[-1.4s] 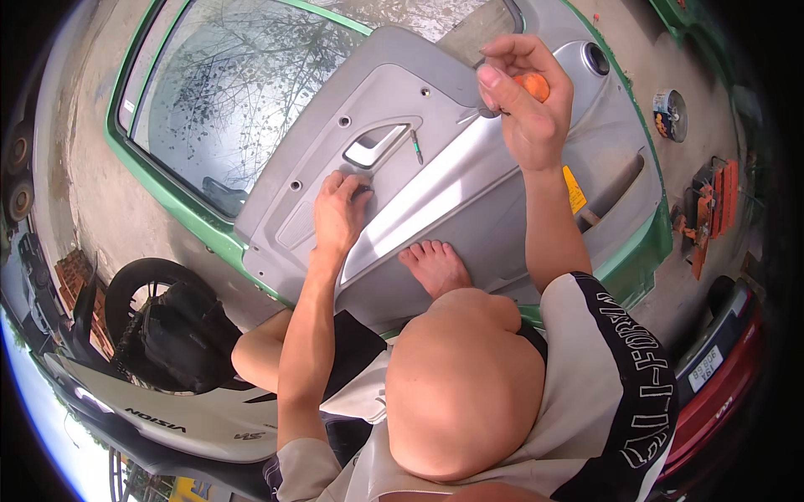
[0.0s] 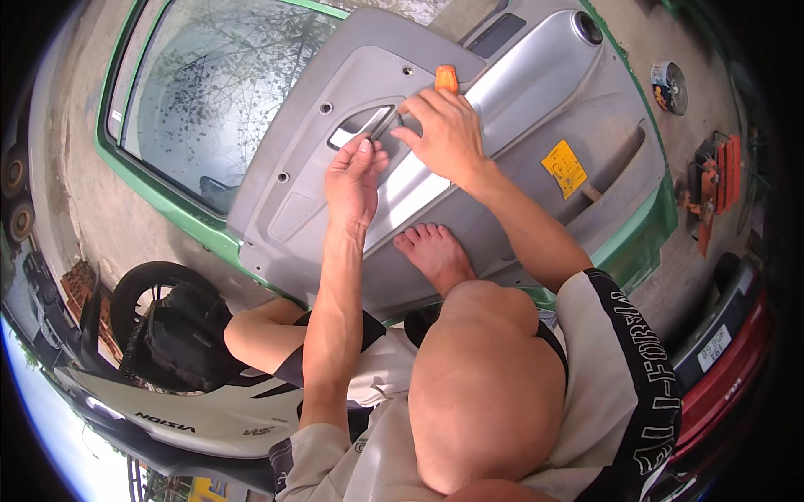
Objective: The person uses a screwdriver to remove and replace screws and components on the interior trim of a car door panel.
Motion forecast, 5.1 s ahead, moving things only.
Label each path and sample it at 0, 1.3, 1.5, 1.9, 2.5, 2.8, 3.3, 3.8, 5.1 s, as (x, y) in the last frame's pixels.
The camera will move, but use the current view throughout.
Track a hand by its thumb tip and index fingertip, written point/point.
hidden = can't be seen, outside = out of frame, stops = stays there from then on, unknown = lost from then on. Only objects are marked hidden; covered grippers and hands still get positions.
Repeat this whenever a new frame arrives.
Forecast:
orange and gray handled screwdriver: (445, 85) (346, 125) stops
small screwdriver bit with green band: hidden (398, 131) (397, 134) (437, 102) (424, 74) stops
small dark screw: hidden (380, 136) (376, 133) (423, 110) (408, 70) stops
left hand: (362, 143)/(367, 135) (367, 139)/(377, 129) (365, 134)/(379, 130) (412, 116)/(418, 112) (412, 79)/(410, 61) (412, 82)/(412, 62) (410, 83)/(410, 67) (406, 85)/(408, 56) (396, 94)/(392, 81)
right hand: (403, 125)/(411, 108) (411, 129)/(409, 119) (403, 138)/(406, 130) (440, 101)/(445, 84) (428, 79)/(429, 68) (426, 74)/(430, 67) stops

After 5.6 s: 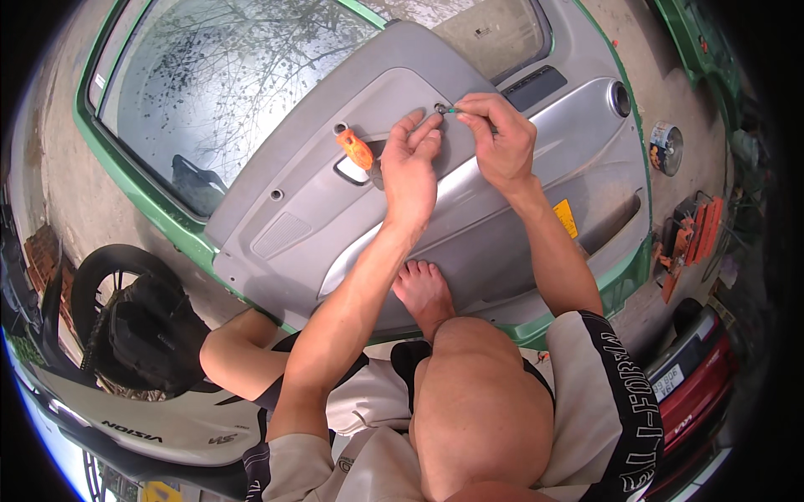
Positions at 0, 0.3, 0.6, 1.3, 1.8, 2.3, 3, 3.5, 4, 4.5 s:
left hand: (431, 131)/(423, 114) (429, 124)/(426, 113) (428, 120)/(423, 109) (405, 78)/(416, 86) (394, 57)/(402, 76) (329, 63)/(347, 68) (299, 108)/(311, 107) (296, 113)/(306, 107) unknown
right hand: (463, 112)/(467, 108) (464, 110)/(466, 107) (463, 109)/(465, 105) (461, 104)/(460, 101) (458, 110)/(457, 106) (448, 111)/(448, 109) (451, 109)/(456, 109) (452, 112)/(455, 109) (451, 112)/(451, 105) (451, 112)/(449, 108)

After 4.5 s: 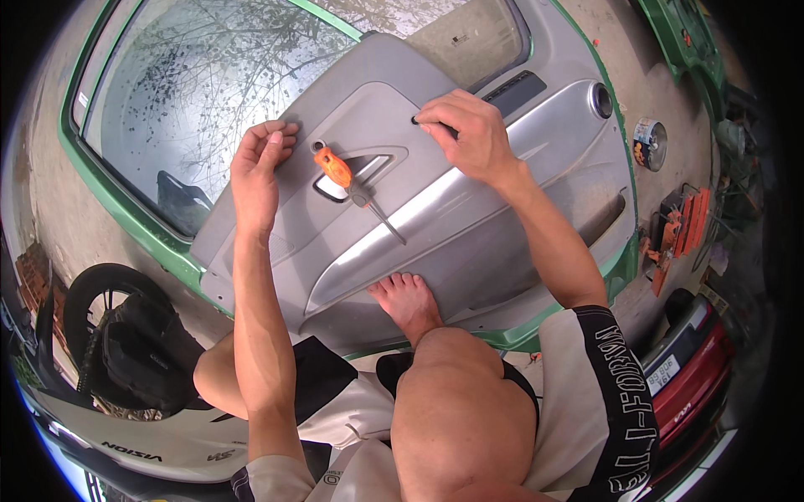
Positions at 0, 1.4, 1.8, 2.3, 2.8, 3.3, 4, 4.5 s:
orange and gray handled screwdriver: (354, 191) (362, 208) (357, 205) (539, 127) (474, 130) (442, 174) (435, 128) (454, 112)
small screwdriver bit with green band: (420, 122) (457, 118) (475, 234) (481, 235) (486, 236) (491, 236) (491, 236) hidden
left hand: (278, 132)/(286, 124) (356, 165)/(315, 150) (332, 176)/(318, 156) (352, 135)/(321, 104) (313, 114)/(290, 95) (316, 115)/(294, 95) (444, 111)/(463, 101) (451, 97)/(477, 84)
right hand: (429, 124)/(427, 120) (449, 120)/(469, 128) (484, 226)/(491, 218) (510, 156)/(518, 133) (440, 156)/(456, 128) (442, 157)/(437, 139) (484, 133)/(474, 105) (487, 130)/(484, 100)

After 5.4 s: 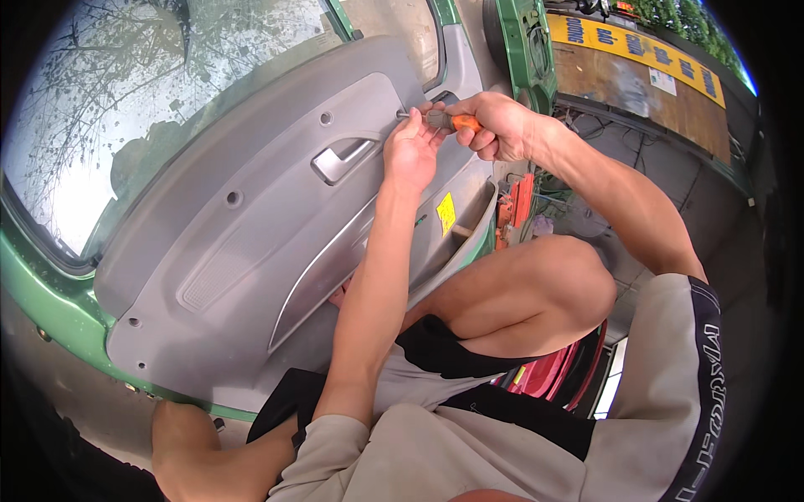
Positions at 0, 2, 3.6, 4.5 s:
left hand: (414, 106)/(431, 105) (420, 106)/(436, 106) (431, 105)/(443, 99) (429, 109)/(445, 105)
right hand: (450, 123)/(460, 134) (453, 115)/(480, 115) (466, 103)/(475, 134) (459, 120)/(467, 134)

